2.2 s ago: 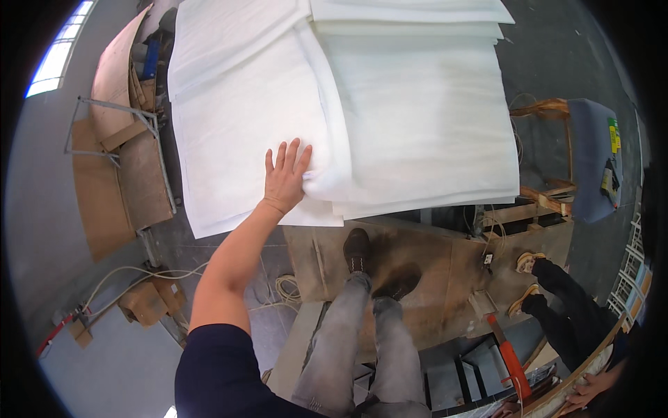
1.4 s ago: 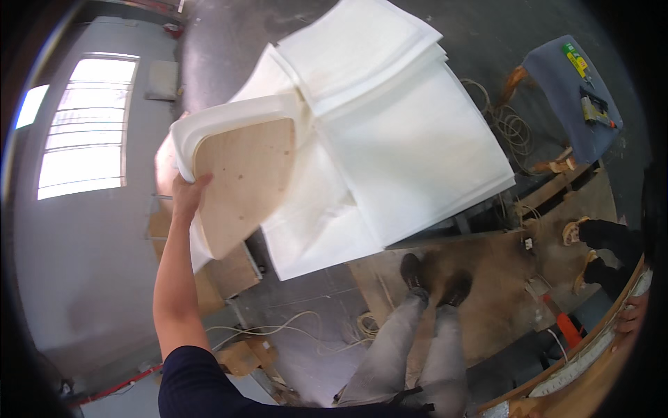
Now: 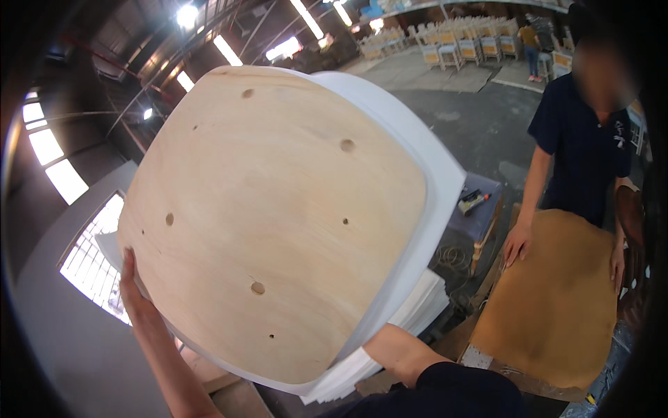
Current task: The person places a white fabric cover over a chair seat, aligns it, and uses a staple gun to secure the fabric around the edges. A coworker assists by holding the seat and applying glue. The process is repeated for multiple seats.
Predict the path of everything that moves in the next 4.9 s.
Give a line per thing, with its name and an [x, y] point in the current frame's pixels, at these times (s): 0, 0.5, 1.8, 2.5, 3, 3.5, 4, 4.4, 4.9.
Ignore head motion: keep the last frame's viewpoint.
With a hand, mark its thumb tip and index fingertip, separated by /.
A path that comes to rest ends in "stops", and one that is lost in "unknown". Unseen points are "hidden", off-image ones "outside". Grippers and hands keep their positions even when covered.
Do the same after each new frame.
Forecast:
plywood seat board with white foam padding: [280, 222] [366, 263] [571, 274] [570, 281] [562, 288] [564, 293] [560, 298] [562, 306] [567, 297]
left hand: [127, 247]/[142, 242] [257, 255]/[269, 247] [493, 259]/[513, 246] [487, 280]/[510, 272] unknown
right hand: [328, 306]/[324, 301] [431, 304]/[416, 293] [614, 316]/[599, 300] [635, 291]/[618, 282] [618, 326]/[611, 326] [606, 334]/[602, 334] [602, 340]/[601, 337] [597, 341]/[610, 320] [592, 341]/[604, 323]

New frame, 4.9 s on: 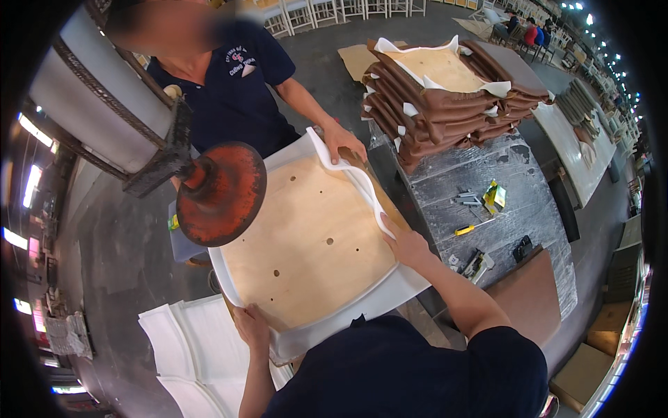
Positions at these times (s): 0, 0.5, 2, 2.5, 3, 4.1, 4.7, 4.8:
left hand: [251, 303]/[248, 309] [256, 302]/[250, 305] [229, 306]/[225, 302] [249, 325]/[254, 323] [250, 331]/[253, 325] [232, 299]/[238, 301] [232, 294]/[224, 291] [249, 284]/[236, 276]
right hand: [383, 236]/[383, 211] [388, 235]/[385, 212] [387, 232]/[386, 208] [391, 232]/[390, 208] [389, 236]/[390, 210] [376, 229]/[381, 209] [350, 268]/[353, 248] [352, 259]/[352, 240]

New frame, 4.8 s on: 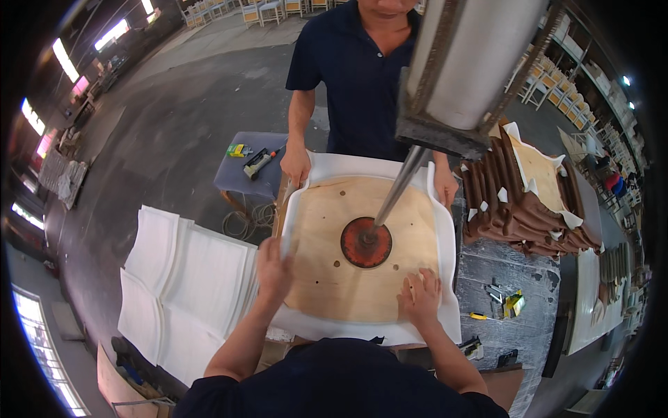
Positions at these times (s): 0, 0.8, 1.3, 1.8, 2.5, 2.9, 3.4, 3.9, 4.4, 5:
left hand: [293, 256]/[284, 241] [336, 276]/[332, 251] [336, 273]/[333, 253] [317, 314]/[319, 318] [305, 301]/[314, 314] [304, 303]/[315, 319] [303, 308]/[311, 325] [295, 302]/[300, 312] [293, 301]/[302, 316] [295, 304]/[296, 324]
right hand: [397, 289]/[407, 273] [395, 280]/[402, 260] [395, 277]/[402, 259] [428, 337]/[422, 339] [412, 319]/[397, 332] [405, 314]/[390, 330] [406, 315]/[393, 329] [324, 313]/[309, 323] [325, 307]/[303, 318] [322, 310]/[311, 329]

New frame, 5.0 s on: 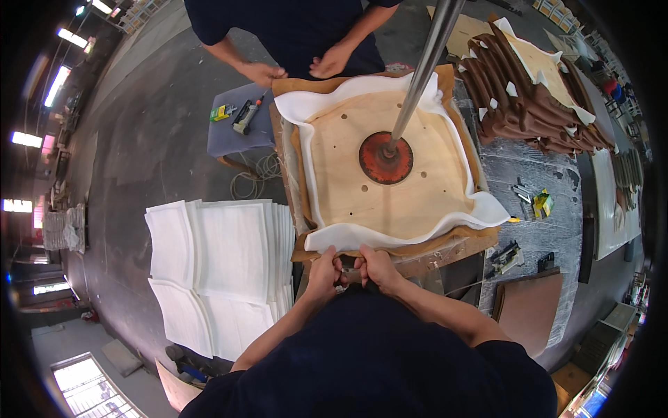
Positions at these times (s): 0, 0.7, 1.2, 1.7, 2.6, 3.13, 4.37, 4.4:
gray pneumatic staple gun: [504, 259] [504, 259] [504, 259] [504, 259] [499, 257] [479, 296] [471, 253] [472, 249]
left hand: [330, 244]/[338, 265] [336, 243]/[346, 263] [326, 242]/[333, 263] [376, 272]/[378, 264] [411, 263]/[414, 245] [413, 240]/[403, 238] [443, 219]/[433, 217] [443, 219]/[434, 217]
right hand: [361, 243]/[355, 266] [363, 241]/[353, 269] [352, 250]/[349, 271] [484, 282]/[479, 288] [505, 259]/[508, 262] [487, 282]/[490, 279] [461, 249]/[463, 247] [462, 245]/[464, 243]

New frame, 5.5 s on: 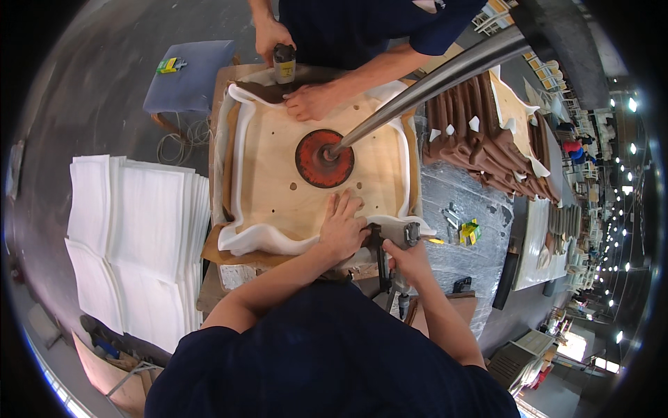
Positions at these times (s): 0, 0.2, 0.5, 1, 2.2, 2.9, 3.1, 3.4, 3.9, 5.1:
gray pneumatic staple gun: [395, 247] [394, 246] [392, 245] [392, 243] [391, 253] [370, 281] [339, 280] [331, 271] [329, 266] [328, 262]
left hand: [367, 234]/[362, 224] [368, 231]/[363, 224] [370, 228]/[365, 223] [370, 224]/[365, 219] [311, 257]/[300, 250] [310, 245]/[303, 240] [313, 245]/[308, 240] [314, 243]/[308, 239] [307, 247]/[304, 238] [309, 243]/[310, 235]
right hand: [382, 241]/[389, 237] [381, 245]/[389, 239] [379, 243]/[384, 242] [377, 243]/[382, 240] [373, 252]/[389, 235] [355, 272]/[371, 254] [325, 277]/[340, 257] [317, 269]/[323, 269] [316, 262]/[329, 246] [314, 259]/[330, 244]

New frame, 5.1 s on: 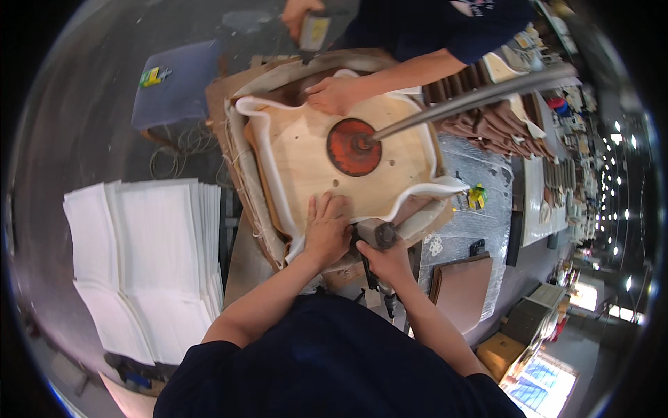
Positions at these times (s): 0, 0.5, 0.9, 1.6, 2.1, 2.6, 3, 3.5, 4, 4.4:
brown leather seat cover with tan backing: [348, 164] [353, 176] [361, 173] [346, 165] [346, 165] [348, 166] [350, 166] stops
gray pneumatic staple gun: [375, 246] [425, 251] [431, 234] [428, 232] [430, 229] [433, 217] [431, 213] [433, 213] [426, 214] [433, 216]
left hand: [349, 231]/[348, 223] [376, 253]/[373, 245] [396, 252]/[394, 237] [401, 213]/[390, 201] [402, 210]/[392, 203] [402, 205]/[397, 199] [403, 207]/[398, 200] [401, 214]/[391, 205] [401, 211]/[396, 204] [395, 221]/[383, 205]
right hand: [359, 245]/[369, 228] [419, 240]/[419, 238] [420, 227]/[420, 227] [416, 233]/[421, 209] [420, 232]/[421, 207] [422, 220]/[421, 198] [419, 217]/[419, 199] [422, 215]/[422, 203] [412, 218]/[414, 204] [420, 217]/[421, 214]

